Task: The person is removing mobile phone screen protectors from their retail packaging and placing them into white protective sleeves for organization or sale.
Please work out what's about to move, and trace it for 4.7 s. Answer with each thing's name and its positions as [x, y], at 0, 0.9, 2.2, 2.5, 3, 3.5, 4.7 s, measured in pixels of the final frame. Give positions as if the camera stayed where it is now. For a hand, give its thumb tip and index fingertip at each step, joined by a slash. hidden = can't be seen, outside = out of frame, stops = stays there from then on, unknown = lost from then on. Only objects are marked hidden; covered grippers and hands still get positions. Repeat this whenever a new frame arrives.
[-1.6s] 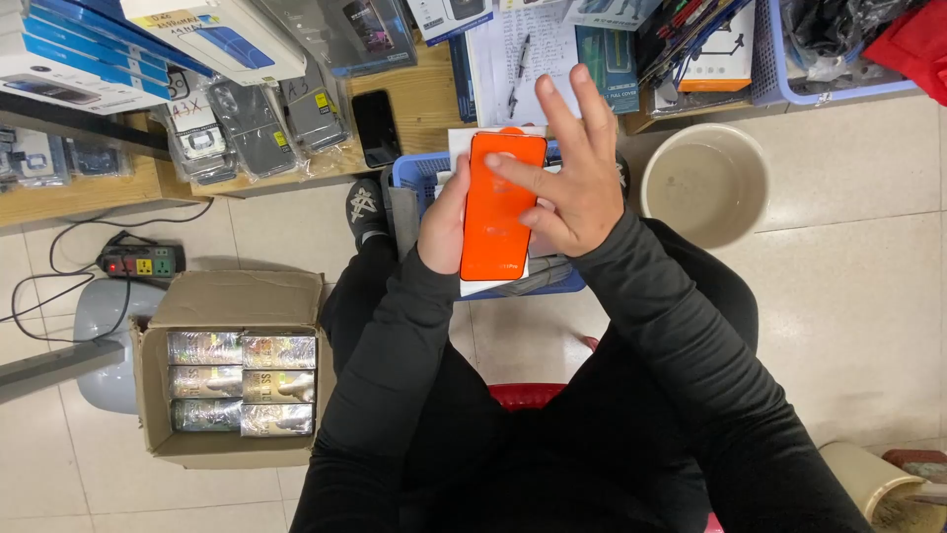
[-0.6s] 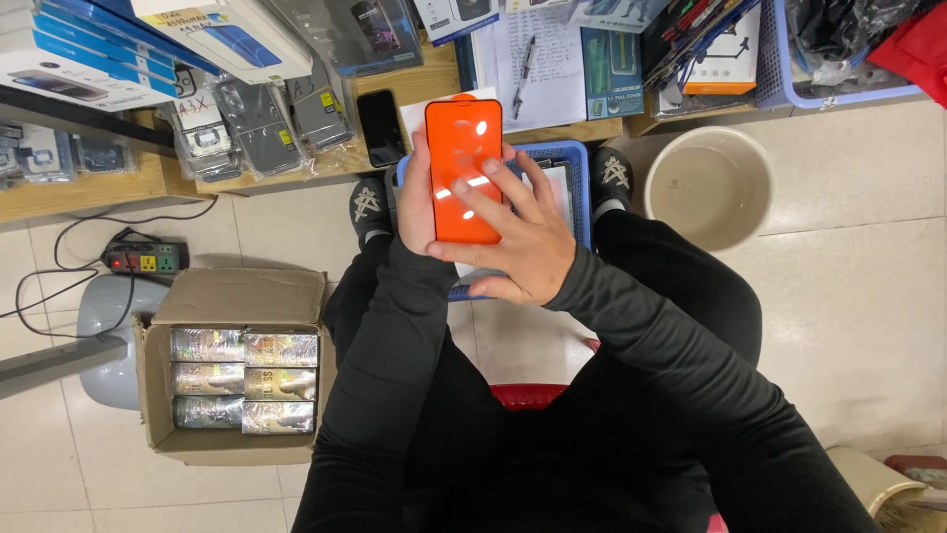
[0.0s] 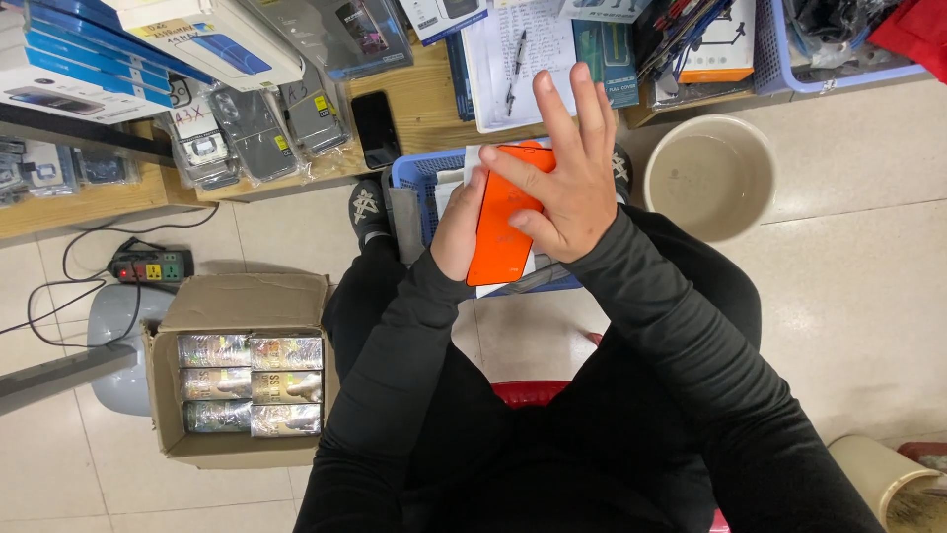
orange-backed screen protector: [509, 215] [487, 195] [424, 150] [405, 154] [420, 155] [450, 158] [564, 169]
white protective sleeve: [500, 222] [479, 203] [421, 162] [408, 166] [421, 167] [425, 174] [468, 174]
left hand: [477, 168]/[530, 180] [441, 160]/[514, 150] [363, 132]/[377, 77] [336, 135]/[363, 75] [353, 134]/[374, 79] [411, 146]/[415, 80] [488, 162]/[452, 91]
right hand: [516, 224]/[481, 149] [536, 198]/[523, 115] [483, 295]/[438, 231] [507, 264]/[472, 193] [502, 283]/[458, 221] [502, 288]/[456, 231] [618, 105]/[550, 69]

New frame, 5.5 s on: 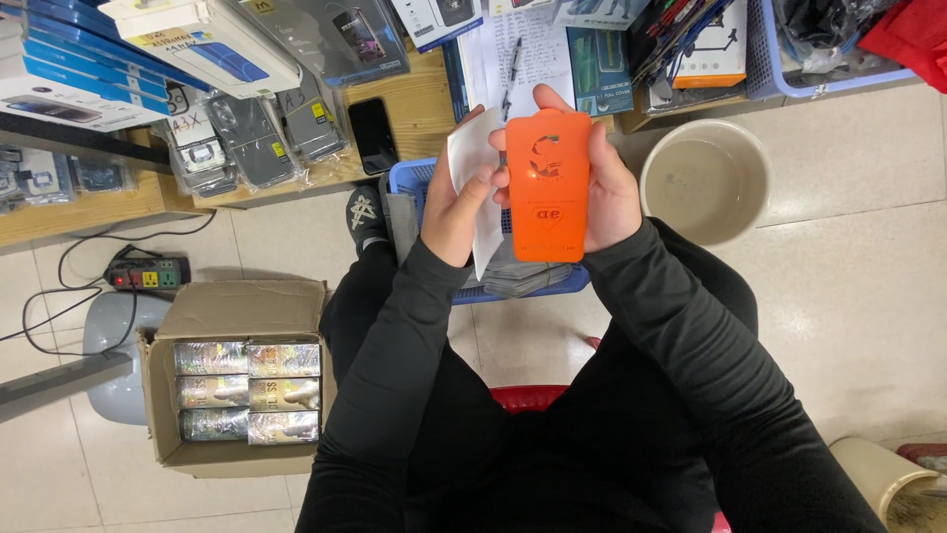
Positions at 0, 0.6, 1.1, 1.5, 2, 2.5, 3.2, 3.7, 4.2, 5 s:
orange-backed screen protector: [549, 187] [545, 181] [521, 143] [485, 170] [483, 170] [479, 175] [486, 185] stops
white protective sleeve: [476, 188] [471, 181] [495, 161] [475, 209] [475, 209] stops
left hand: [485, 163]/[484, 114] [481, 168]/[478, 109] [522, 186]/[502, 119] [434, 171]/[511, 138] [435, 170]/[505, 141] [428, 171]/[501, 143] [440, 187]/[505, 159] [443, 184]/[505, 149] [447, 174]/[512, 144] [446, 176]/[508, 146]
right hand: [600, 128]/[537, 94] [599, 125]/[546, 84] [553, 154]/[550, 80] [547, 134]/[522, 124] [529, 164]/[525, 157] [523, 164]/[528, 158] [537, 163]/[535, 168] [541, 162]/[537, 162] [547, 153]/[546, 159] [548, 157]/[553, 163]

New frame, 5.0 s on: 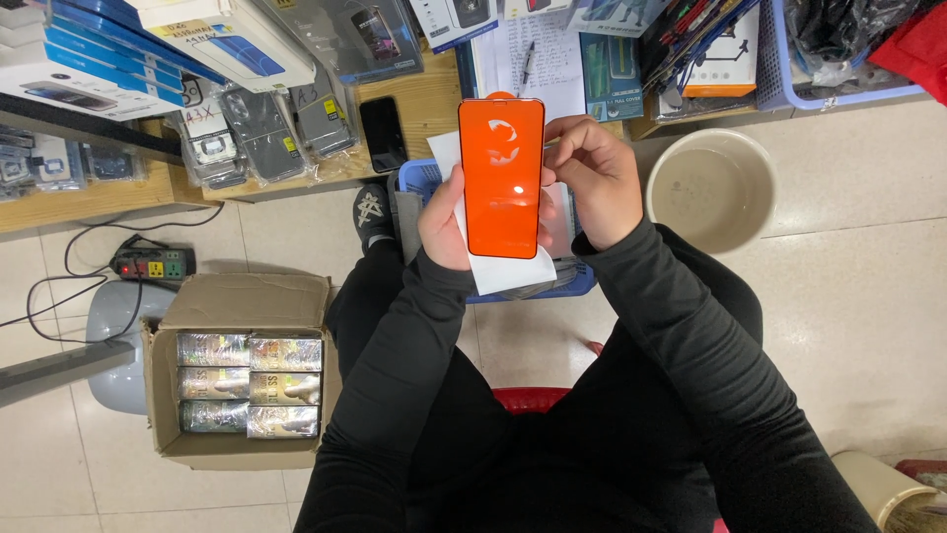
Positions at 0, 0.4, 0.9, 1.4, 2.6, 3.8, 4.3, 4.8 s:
orange-backed screen protector: [502, 178] [508, 180] [523, 180] [554, 146] [604, 120] [527, 208] [482, 187] [529, 167]
white protective sleeve: [491, 212] [496, 213] [503, 211] [526, 171] [545, 158] [527, 203] [479, 184] [530, 158]
left hand: [461, 171]/[522, 145] [466, 176]/[526, 145] [477, 177]/[540, 150] [540, 179]/[555, 137] [524, 171]/[528, 162] [543, 171]/[531, 175] [450, 123]/[453, 135] [515, 151]/[514, 160]
right hand: [560, 158]/[565, 163] [561, 140]/[574, 158] [586, 126]/[589, 153] [535, 158]/[561, 98] [640, 89]/[658, 62] [554, 164]/[545, 156] [489, 250]/[487, 264] [504, 186]/[507, 206]

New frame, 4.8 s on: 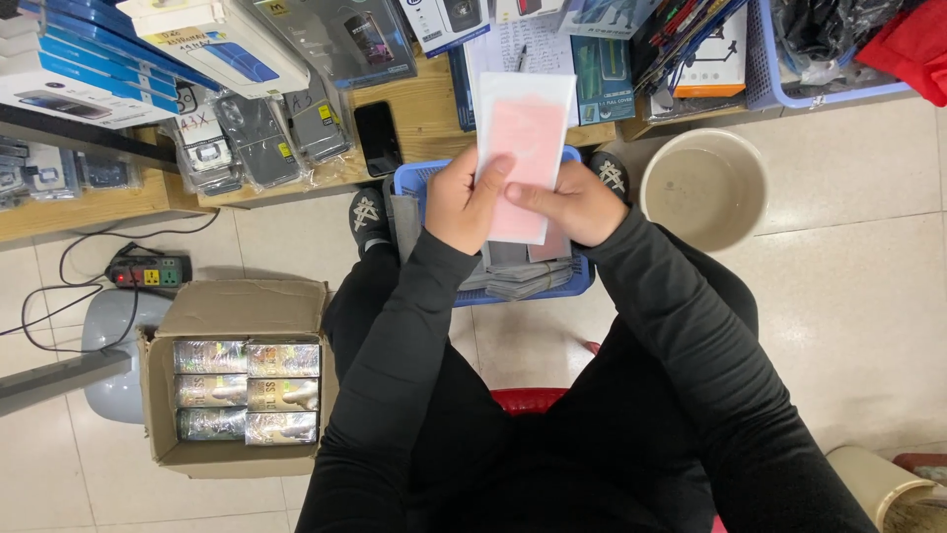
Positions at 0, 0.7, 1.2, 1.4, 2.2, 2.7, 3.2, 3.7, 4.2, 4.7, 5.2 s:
orange-backed screen protector: [524, 166] [529, 215] [466, 198] [432, 180] [473, 207] [483, 234] [480, 230] [471, 233] stops
white protective sleeve: [524, 157] [530, 209] [459, 194] [426, 179] [473, 205] [482, 230] [480, 228] [471, 231] stops
orange-backed screen protector: [549, 237] [549, 237] [549, 237] [549, 237] [549, 237] [549, 237] [549, 237] [554, 223] [524, 164] [418, 183] [439, 169]
white protective sleeve: [549, 235] [549, 235] [549, 235] [549, 235] [549, 235] [549, 235] [549, 235] [567, 223] [539, 168] [374, 184] [361, 195]
left hand: [509, 151]/[508, 160] [521, 160]/[512, 194] [454, 128]/[459, 157] [405, 109]/[426, 128] [435, 187]/[426, 138] [460, 232]/[438, 203] [481, 236]/[443, 203] [541, 228]/[519, 227] [499, 175]/[493, 170] [391, 144]/[418, 120] [397, 143]/[506, 155]
right hand: [498, 185]/[503, 205] [531, 153]/[542, 184] [507, 176]/[514, 201] [485, 214]/[478, 226] [531, 179]/[559, 197] [539, 190]/[537, 179] [530, 194]/[528, 181] [545, 175]/[549, 160] [559, 133]/[566, 131] [458, 231]/[455, 248] [460, 226]/[451, 228]

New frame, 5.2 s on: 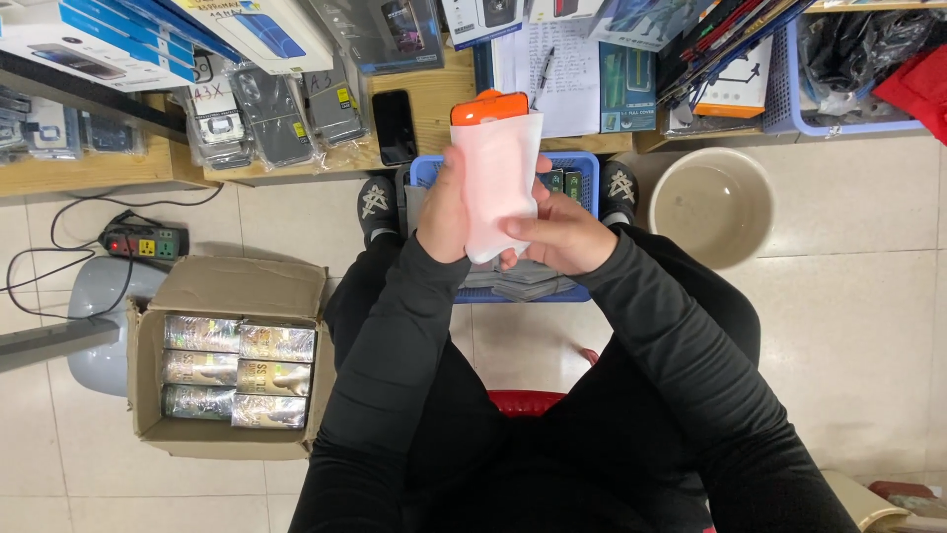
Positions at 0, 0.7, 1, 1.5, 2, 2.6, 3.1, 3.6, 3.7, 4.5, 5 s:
orange-backed screen protector: [496, 166] [494, 156] [578, 221] [669, 136] [587, 209] [532, 215] [513, 204] [466, 177] [470, 177] [538, 221] [483, 178]
white protective sleeve: [497, 187] [507, 191] [582, 254] [593, 280] [580, 260] [535, 221] [510, 207] [458, 172] [462, 173] [532, 227] [479, 180]
left hand: [446, 136]/[549, 157] [470, 140]/[529, 148] [577, 214]/[610, 218] [584, 265]/[637, 242] [543, 194]/[620, 214] [497, 164]/[566, 170] [468, 152]/[527, 142] [408, 132]/[483, 122] [413, 139]/[481, 116] [508, 169]/[562, 171] [432, 133]/[485, 89]
right hand: [496, 225]/[485, 227] [528, 214]/[533, 223] [630, 187]/[548, 121] [778, 85]/[711, 39] [642, 140]/[581, 125] [595, 187]/[568, 114] [533, 237]/[514, 158] [485, 322]/[445, 263] [486, 325]/[447, 270] [576, 218]/[559, 129] [489, 310]/[448, 253]

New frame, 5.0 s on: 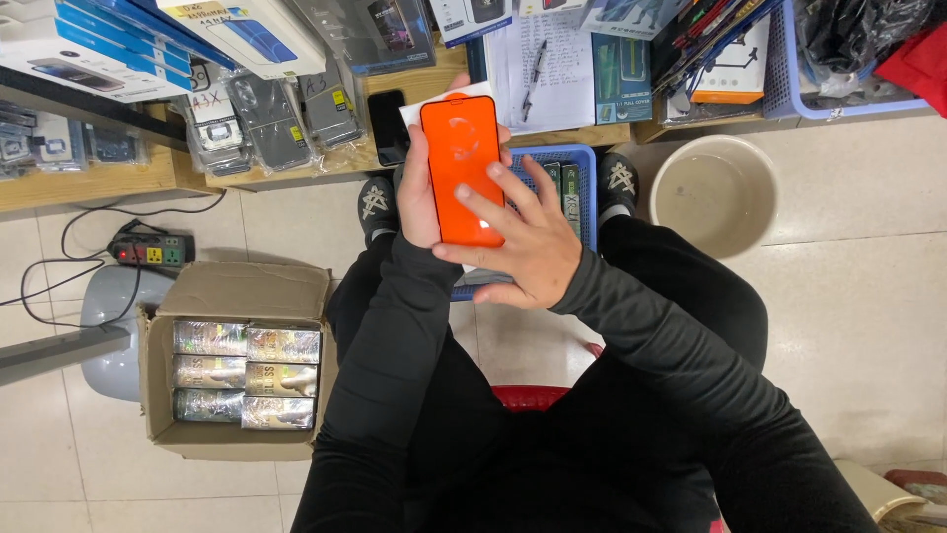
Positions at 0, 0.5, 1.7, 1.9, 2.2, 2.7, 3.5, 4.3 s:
orange-backed screen protector: [465, 172] [525, 212] [475, 179] [460, 172] [422, 155] [453, 152] [437, 153] [518, 195]
white protective sleeve: [457, 173] [522, 218] [473, 183] [463, 177] [425, 158] [450, 167] [443, 165] [494, 207]
left hand: [413, 129]/[467, 83] [495, 160]/[548, 143] [424, 135]/[481, 112] [408, 135]/[467, 105] [366, 125]/[419, 91] [389, 124]/[414, 79] [368, 124]/[401, 76] [493, 159]/[517, 108]
right hand: [478, 304]/[436, 248] [529, 228]/[498, 157] [535, 224]/[507, 151] [532, 245]/[491, 168] [528, 258]/[481, 204] [504, 282]/[465, 227] [515, 274]/[484, 211] [536, 251]/[496, 191]

